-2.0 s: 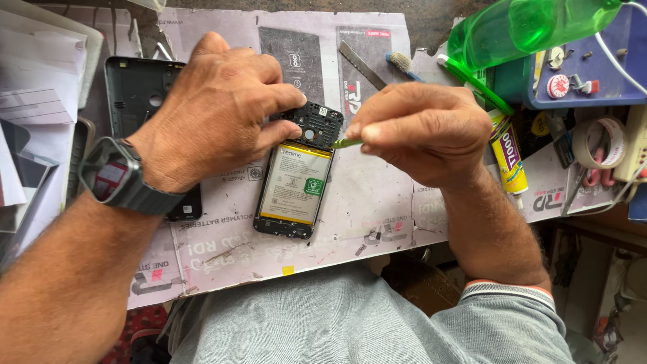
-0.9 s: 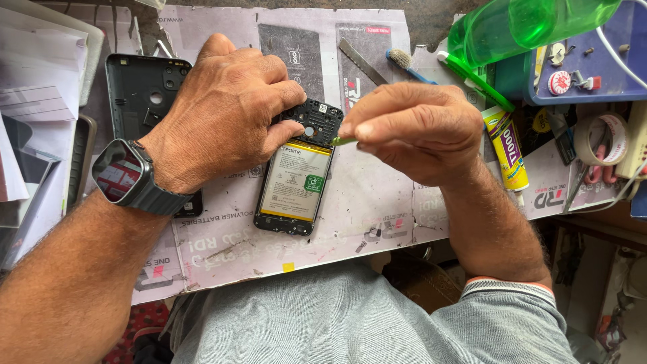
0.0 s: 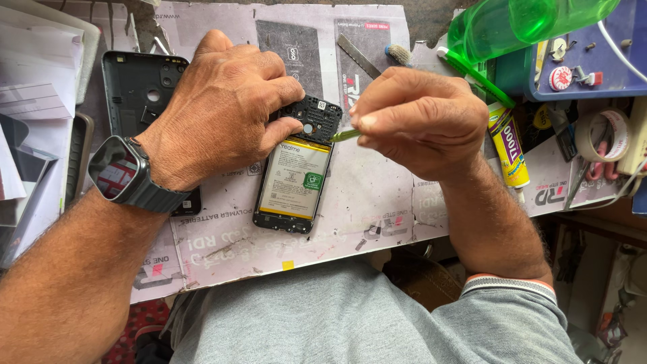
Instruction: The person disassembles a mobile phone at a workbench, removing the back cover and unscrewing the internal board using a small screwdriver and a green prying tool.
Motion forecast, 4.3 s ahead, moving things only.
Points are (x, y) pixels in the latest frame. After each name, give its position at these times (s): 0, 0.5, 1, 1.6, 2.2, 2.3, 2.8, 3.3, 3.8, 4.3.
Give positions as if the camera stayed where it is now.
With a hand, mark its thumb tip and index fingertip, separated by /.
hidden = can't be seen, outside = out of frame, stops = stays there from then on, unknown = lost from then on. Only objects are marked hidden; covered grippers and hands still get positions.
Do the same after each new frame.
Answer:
small green screwdriver: (359, 131) (357, 137) (357, 138) (357, 135) (353, 137) (354, 132) (355, 130) (357, 123) (357, 113) (381, 107)
left hand: (298, 130)/(297, 100) (297, 130)/(296, 101) (298, 129)/(297, 101) (300, 131)/(298, 100) (298, 130)/(297, 101) (298, 128)/(297, 100) (298, 129)/(297, 99) (297, 132)/(295, 99) (311, 143)/(306, 123) (307, 137)/(295, 136)
right hand: (356, 144)/(360, 122) (358, 160)/(364, 138) (360, 157)/(364, 139) (358, 141)/(358, 130) (352, 154)/(355, 136) (360, 141)/(356, 126) (348, 141)/(351, 114) (358, 133)/(365, 97) (372, 124)/(390, 85) (385, 115)/(404, 70)

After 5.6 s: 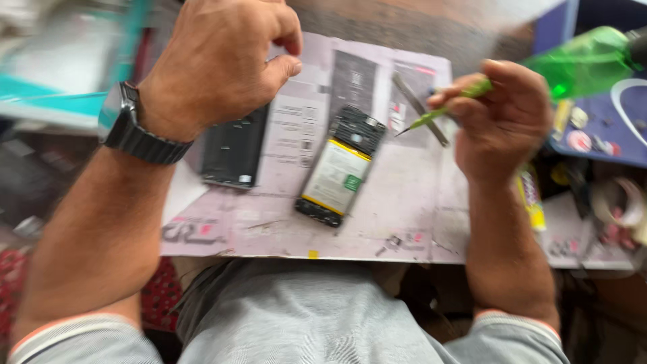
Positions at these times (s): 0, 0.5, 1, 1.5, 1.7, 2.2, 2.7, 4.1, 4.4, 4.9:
small green screwdriver: (445, 108) (444, 115) (409, 152) (417, 168) (452, 134) stops
flat metal pry tool: (421, 109) (421, 109) (421, 109) (421, 109) (421, 109) (423, 102) (406, 114) (369, 190) stops
left hand: (299, 66)/(291, 53) (340, 130)/(360, 102) (330, 130)/(367, 69) (333, 135)/(366, 80) (334, 134)/(367, 82) (339, 134)/(360, 107) (338, 131)/(358, 105) (338, 136)/(346, 121) (341, 140)/(349, 121) (340, 140)/(351, 119)
right hand: (458, 103)/(487, 67) (451, 108)/(472, 77) (397, 152)/(398, 126) (400, 151)/(405, 129) (444, 105)/(450, 94) (431, 126)/(430, 103) (428, 134)/(423, 115) (363, 185)/(362, 176) stops

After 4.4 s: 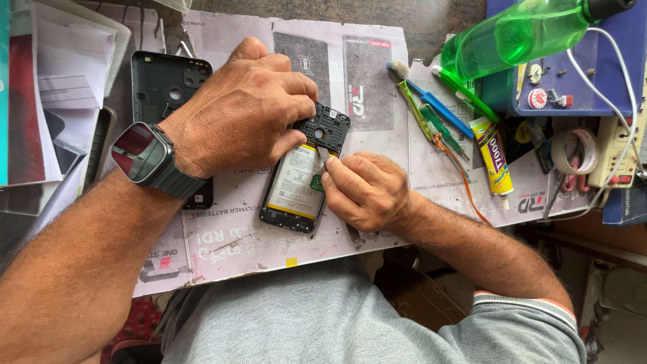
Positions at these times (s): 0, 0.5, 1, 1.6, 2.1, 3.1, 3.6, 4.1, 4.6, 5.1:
flat metal pry tool: (341, 195) (343, 195) (352, 201) (357, 199) (366, 198) (424, 134) (434, 147) (292, 126) (300, 101) (388, 108)
black plastic motherboard cover: (321, 125) (321, 125) (321, 125) (323, 125) (324, 119) (332, 97) (343, 127) (215, 158) (193, 149) hidden
left hand: (300, 139)/(305, 117) (299, 139)/(308, 115) (300, 140)/(322, 94) (301, 137)/(303, 107) (303, 132)/(306, 103) (298, 95)/(320, 89) (312, 102)/(305, 78) outside outside/(203, 5) (299, 124)/(308, 96)
right hand: (328, 180)/(330, 178) (332, 183)/(332, 177) (330, 183)/(339, 183) (336, 177)/(348, 182) (340, 174)/(350, 179) (385, 126)/(399, 106) (371, 128)/(397, 115) (243, 133)/(262, 121) (268, 107)/(279, 83) (363, 110)/(351, 97)

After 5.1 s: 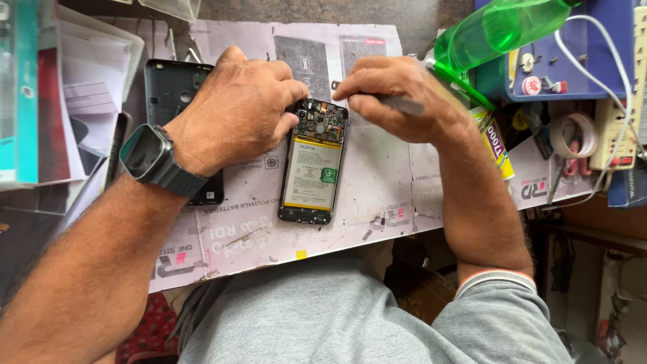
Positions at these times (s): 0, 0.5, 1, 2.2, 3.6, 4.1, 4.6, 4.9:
flat metal pry tool: (379, 98) (393, 100) (382, 107) hidden (390, 110) stops
green utility knife: (461, 85) (461, 85) (461, 85) (461, 85) (442, 83) (357, 159) (400, 87) (361, 101)
left hand: (296, 120)/(303, 94) (294, 125)/(305, 99) (295, 131)/(303, 96) (295, 128)/(302, 95) (292, 137)/(300, 106) (290, 140)/(299, 106) (290, 138)/(297, 105) (296, 139)/(299, 105)
right hand: (356, 103)/(344, 91) (377, 104)/(373, 99) (382, 121)/(371, 117) (343, 88)/(349, 84) (431, 97)/(439, 49) (375, 160)/(381, 146) (389, 123)/(391, 112) (364, 118)/(378, 114)

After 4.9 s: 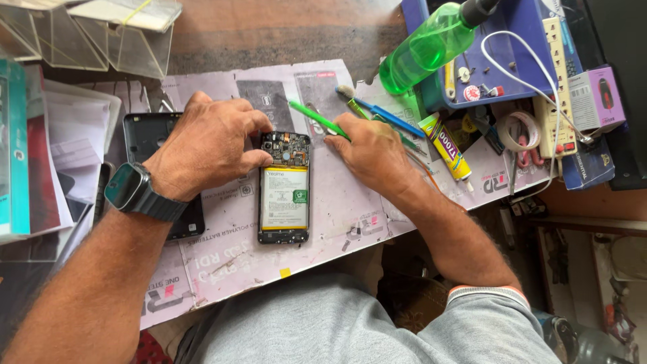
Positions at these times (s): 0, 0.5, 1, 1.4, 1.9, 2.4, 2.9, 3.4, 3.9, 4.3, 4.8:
opened smartphone with exposed battery: (284, 187) (284, 187) (284, 187) (284, 187) (284, 187) (284, 187) (284, 187) (284, 187) (284, 187) (284, 187) (267, 162)
green utility knife: (323, 121) (367, 102) (352, 159) (358, 127) (364, 143) (353, 160) (333, 160) (340, 165) (372, 182) (364, 175) (352, 114)
left hand: (269, 163)/(268, 133) (260, 157)/(260, 132) (261, 154)/(261, 129) (263, 155)/(262, 132) (262, 156)/(261, 134) (261, 160)/(260, 137) (260, 158)/(259, 136) (261, 159)/(259, 135) (263, 156)/(262, 133) (265, 155)/(264, 133) (250, 134)/(258, 109)
right hand: (329, 136)/(341, 131) (368, 129)/(365, 103) (359, 174)/(351, 161) (363, 154)/(362, 120) (374, 153)/(366, 143) (364, 180)/(349, 150) (340, 182)/(325, 148) (350, 196)/(330, 145) (355, 178)/(346, 167) (346, 176)/(347, 163) (347, 119)/(348, 107)

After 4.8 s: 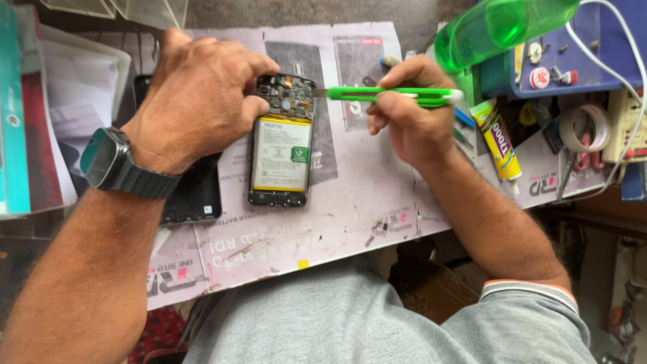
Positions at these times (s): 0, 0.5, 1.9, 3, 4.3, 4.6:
opened smartphone with exposed battery: (282, 141) (273, 133) (273, 133) (271, 129) (273, 140) (273, 140)
green utility knife: (390, 96) (375, 107) (369, 99) (370, 99) (343, 81) (320, 76)
left hand: (266, 107)/(278, 77) (257, 98)/(264, 68) (253, 97)/(260, 65) (261, 82)/(265, 56) (274, 105)/(253, 92) (279, 106)/(253, 94)
right hand: (383, 101)/(386, 87) (373, 111)/(377, 96) (375, 95)/(375, 95) (377, 89)/(375, 92) (313, 112)/(319, 90) (296, 103)/(303, 84)

